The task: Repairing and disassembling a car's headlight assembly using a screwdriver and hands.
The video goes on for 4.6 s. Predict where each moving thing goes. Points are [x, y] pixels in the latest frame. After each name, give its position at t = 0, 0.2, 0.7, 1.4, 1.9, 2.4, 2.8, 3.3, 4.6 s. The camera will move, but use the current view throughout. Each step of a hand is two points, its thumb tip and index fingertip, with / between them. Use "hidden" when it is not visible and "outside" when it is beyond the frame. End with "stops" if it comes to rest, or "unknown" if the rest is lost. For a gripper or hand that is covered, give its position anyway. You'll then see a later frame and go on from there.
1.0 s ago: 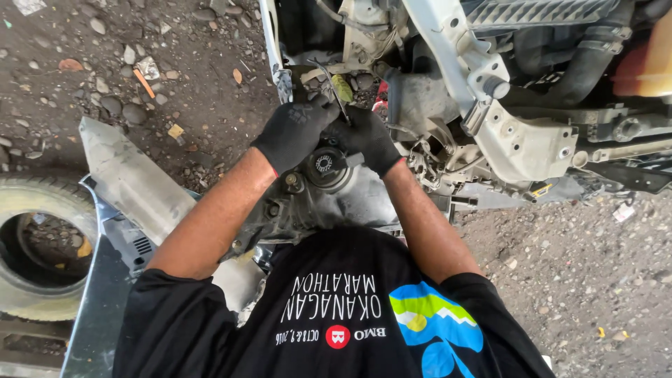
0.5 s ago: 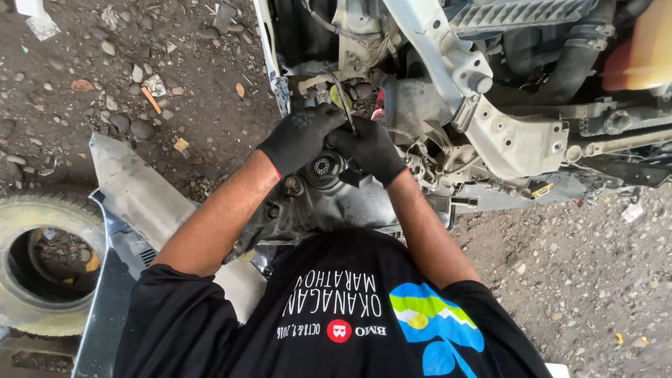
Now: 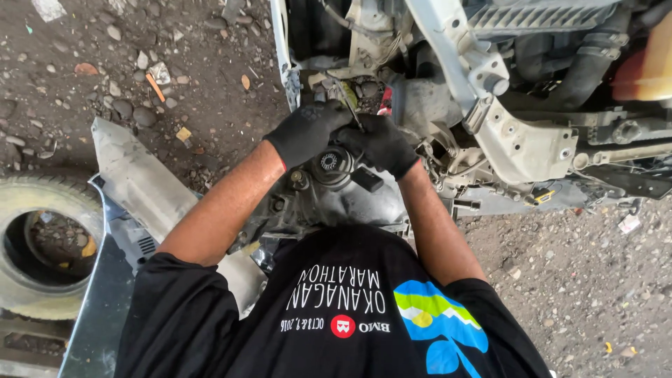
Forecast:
screwdriver: [355, 116] [357, 116] [383, 150] [391, 146] [363, 183] [345, 186] [345, 186] [347, 171] hidden
gray car headlight assembly: [332, 193] [332, 195] [330, 197] [327, 198] [322, 201] stops
gray wiring harness with connector: hidden hidden [325, 109] [311, 118] [325, 120] [325, 121] [317, 121] [315, 118] [308, 112]
left hand: [330, 126]/[348, 118] [330, 123]/[344, 118] [324, 114]/[324, 96] [289, 124]/[292, 127] [318, 134]/[306, 133] [322, 151]/[337, 138] [324, 148]/[337, 132] [331, 143]/[330, 145] [323, 142]/[320, 144]
right hand: [343, 135]/[340, 131] [340, 130]/[346, 127] [368, 163]/[361, 157] [376, 156]/[384, 148] [374, 186]/[368, 158] [357, 186]/[350, 161] [362, 186]/[352, 167] [358, 186]/[354, 175] [349, 138]/[359, 139]

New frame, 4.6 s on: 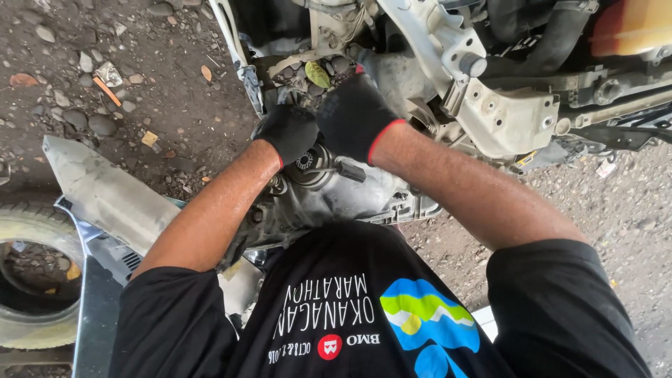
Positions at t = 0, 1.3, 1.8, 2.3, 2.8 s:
right hand: [334, 128]/[345, 127] [363, 154]/[361, 152] [366, 153]/[367, 152] [369, 157]/[367, 155] [367, 152]/[364, 153]

